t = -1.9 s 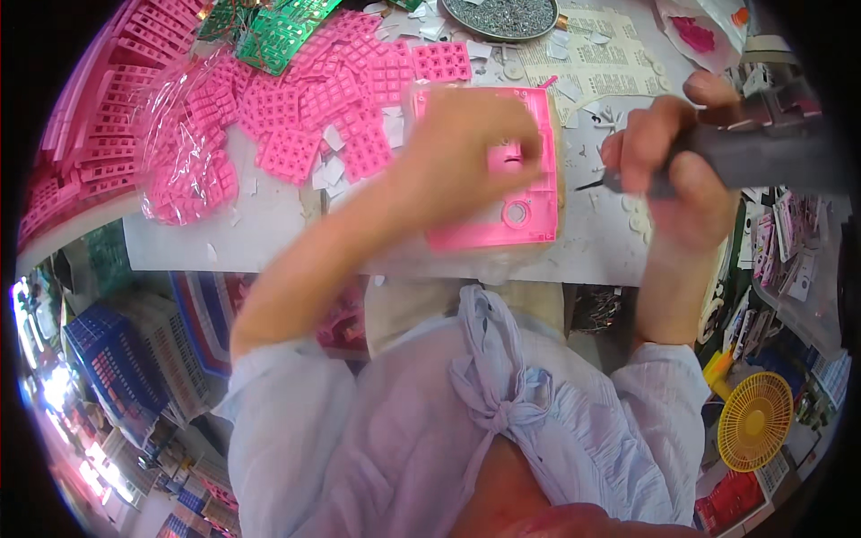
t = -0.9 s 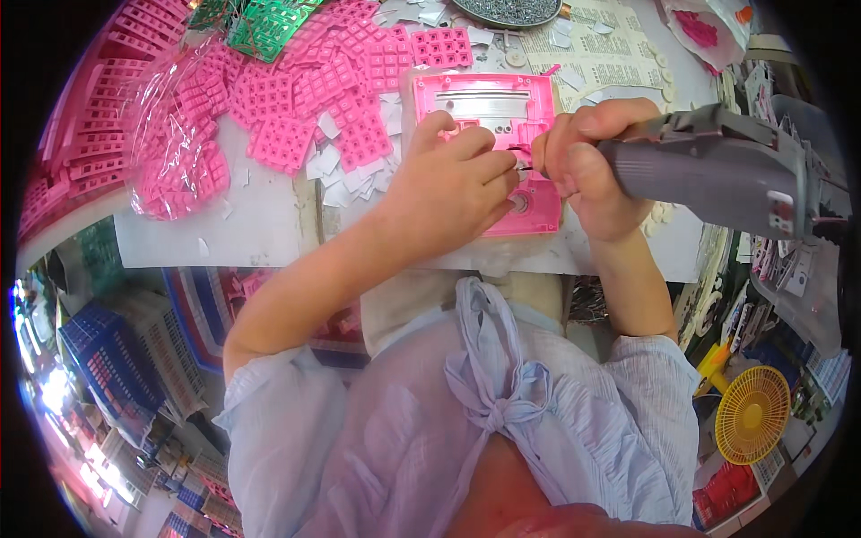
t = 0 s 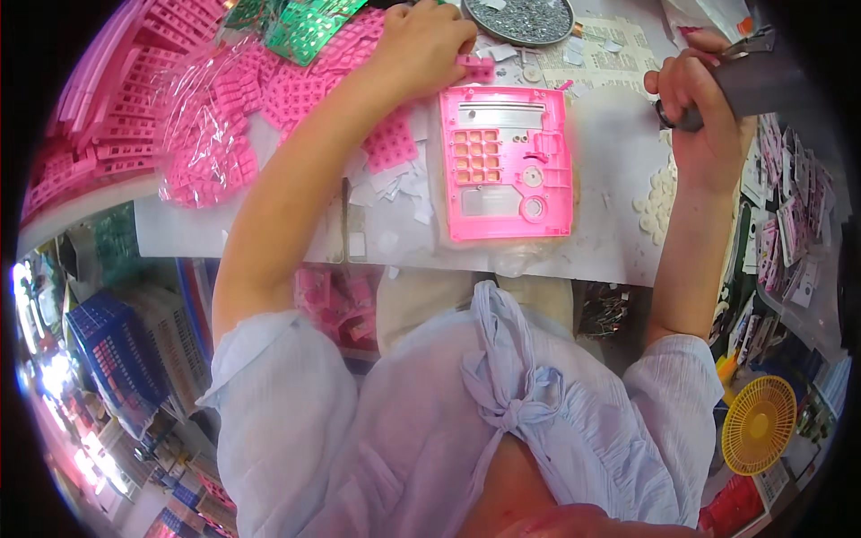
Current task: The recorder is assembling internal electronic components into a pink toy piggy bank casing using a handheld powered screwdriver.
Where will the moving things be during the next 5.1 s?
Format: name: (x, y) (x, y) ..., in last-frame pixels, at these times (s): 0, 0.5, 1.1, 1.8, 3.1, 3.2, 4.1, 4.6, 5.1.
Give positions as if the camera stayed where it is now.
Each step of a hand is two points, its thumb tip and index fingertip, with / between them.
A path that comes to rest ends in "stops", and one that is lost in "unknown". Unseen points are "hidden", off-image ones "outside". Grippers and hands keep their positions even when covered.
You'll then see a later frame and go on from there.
gray powered screwdriver: (747, 85) (738, 61) stops
pink rubber keypad: (468, 69) (515, 216) (442, 303) (472, 155) stops
green and brown circuit board with wires: (312, 24) (312, 24) (312, 24) (312, 24) outside outside (292, 11) outside (276, 50)
left hand: (469, 59)/(460, 41) (472, 202)/(474, 198) (403, 328)/(413, 295) (459, 208)/(467, 177) (326, 15)/(272, 27) (326, 15)/(269, 26) (278, 59)/(292, 43) (197, 86)/(221, 77) (308, 67)/(319, 33)
right hand: (697, 75)/(686, 34) (528, 215)/(558, 163) (485, 288)/(484, 273) (498, 162)/(493, 119) (539, 234)/(538, 221) (539, 234)/(537, 222) (321, 33)/(270, 25) outside outside

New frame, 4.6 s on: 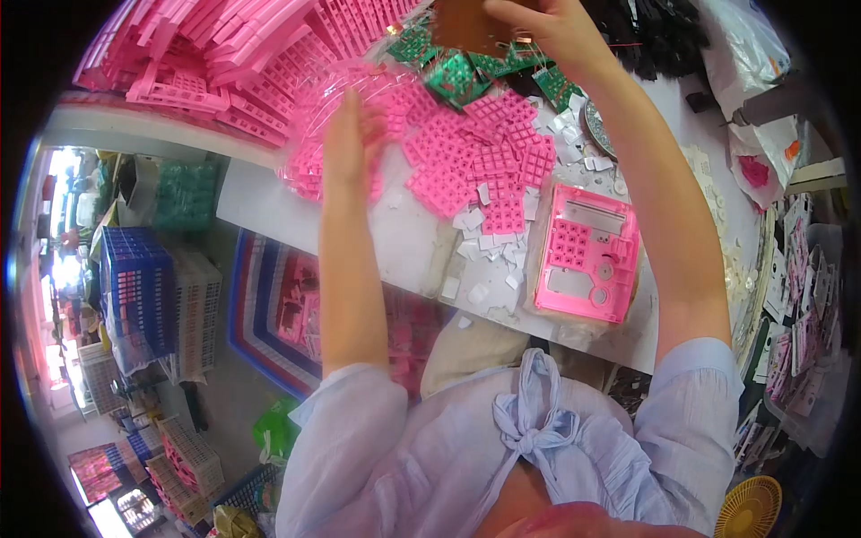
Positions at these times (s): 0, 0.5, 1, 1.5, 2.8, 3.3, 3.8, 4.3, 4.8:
green and brown circuit board with wires: (471, 23) (518, 129) (518, 155) (516, 163) (588, 372) (579, 331) (558, 323) (568, 336) (586, 342)
left hand: (360, 92)/(376, 95) (499, 138)/(506, 112) (483, 157)/(502, 148) (491, 170)/(514, 148) (548, 359)/(573, 348) (555, 330)/(556, 329) (532, 321)/(536, 318) (540, 332)/(543, 319) (559, 350)/(575, 331)
right hand: (481, 17)/(486, 19) (566, 85)/(553, 62) (583, 205)/(569, 189) (577, 218)/(548, 209) (588, 419)/(583, 351) (588, 392)/(595, 315) (604, 365)/(553, 323) (593, 371)/(580, 318) (581, 365)/(574, 322)

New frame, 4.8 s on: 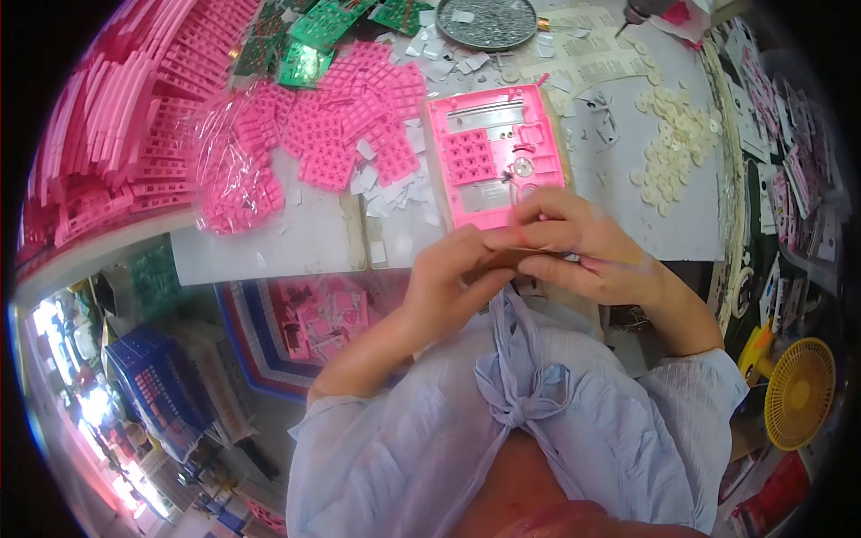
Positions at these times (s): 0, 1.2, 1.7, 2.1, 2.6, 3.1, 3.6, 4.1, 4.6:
gray powered screwdriver: (648, 7) (648, 7) (648, 7) (648, 7) outside (673, 105) (654, 130) (584, 58) (594, 66)
green and brown circuit board with wires: (517, 257) (478, 152) stops
left hand: (506, 273)/(513, 247) (467, 212)/(464, 176) (484, 224)/(481, 172) (480, 128)/(485, 117) (510, 11)/(498, 14) (513, 173)/(508, 166) (504, 187)/(494, 189) (484, 195)/(473, 198) (489, 177)/(489, 171)
right hand: (528, 283)/(498, 239) (475, 134)/(460, 104) (506, 209)/(496, 161) unknown

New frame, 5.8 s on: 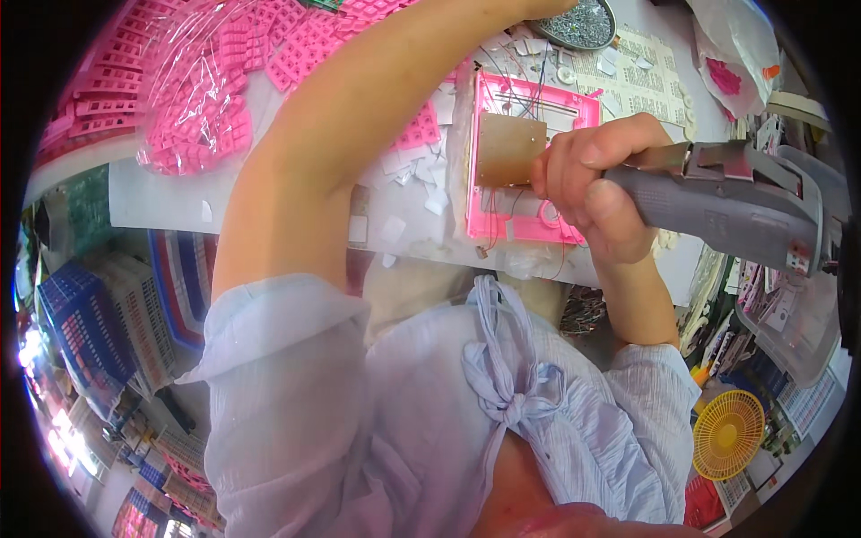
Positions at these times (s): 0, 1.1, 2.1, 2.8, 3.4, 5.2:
gray powered screwdriver: (710, 204) (707, 180) (709, 222) (704, 138) (657, 89) hidden
left hand: outside (558, 9)/(553, 6) (491, 184)/(498, 177) (492, 225)/(489, 187) (499, 257)/(485, 200) (494, 237)/(487, 222)
right hand: (579, 196)/(590, 145) (580, 182)/(579, 143) (615, 219)/(614, 159) (584, 117)/(582, 87) (517, 94)/(524, 72) (789, 130)/(808, 120)

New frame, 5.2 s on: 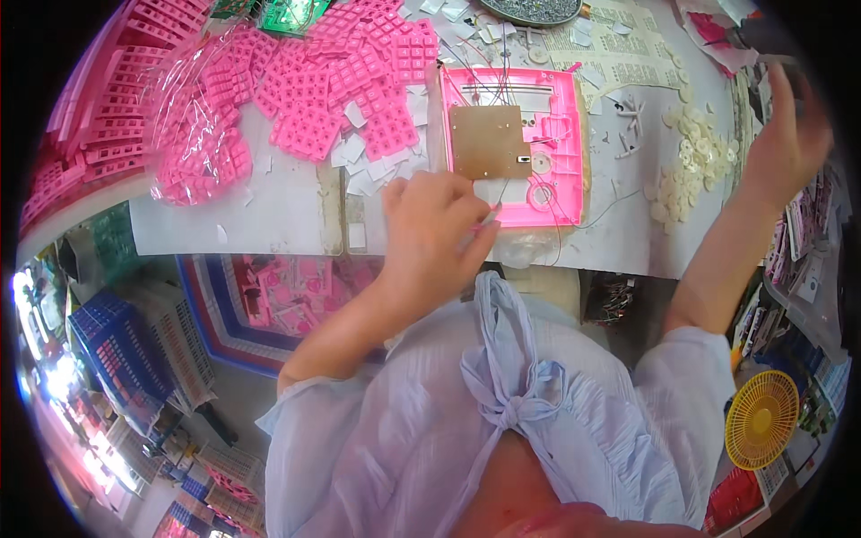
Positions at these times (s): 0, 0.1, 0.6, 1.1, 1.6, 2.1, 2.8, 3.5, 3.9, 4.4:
left hand: (489, 228)/(478, 214) (482, 214)/(480, 200) (465, 191)/(466, 181) (471, 213)/(467, 198) (479, 192)/(483, 183) (485, 190)/(489, 181) (482, 189)/(478, 177) (483, 183)/(486, 179) (493, 185)/(496, 179) (483, 171)/(490, 156)

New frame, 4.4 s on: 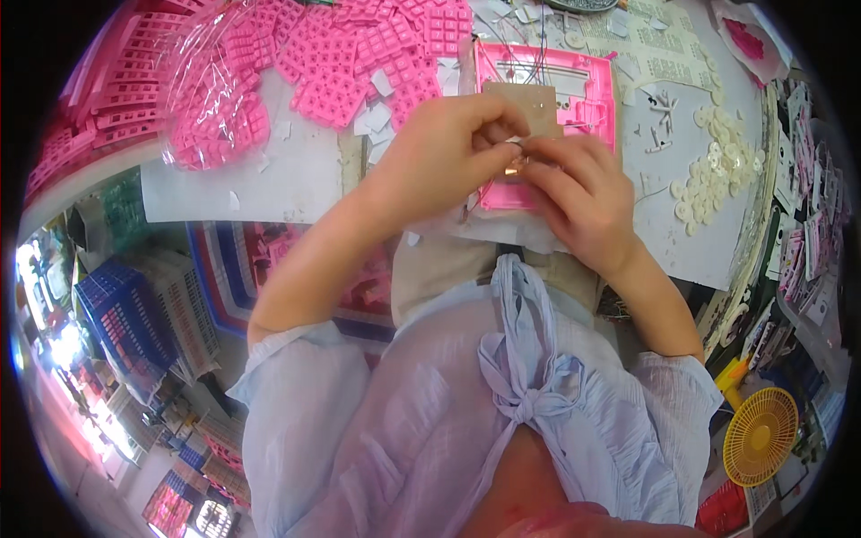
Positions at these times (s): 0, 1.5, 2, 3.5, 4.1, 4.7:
left hand: (511, 150)/(519, 136) (467, 94)/(468, 95) (512, 163)/(507, 150) (508, 204)/(518, 193) (549, 235)/(575, 214) (515, 129)/(524, 107)
right hand: (534, 185)/(532, 170) (520, 206)/(509, 168) (555, 199)/(545, 165) (590, 217)/(591, 205) (598, 234)/(590, 207) (529, 80)/(544, 81)

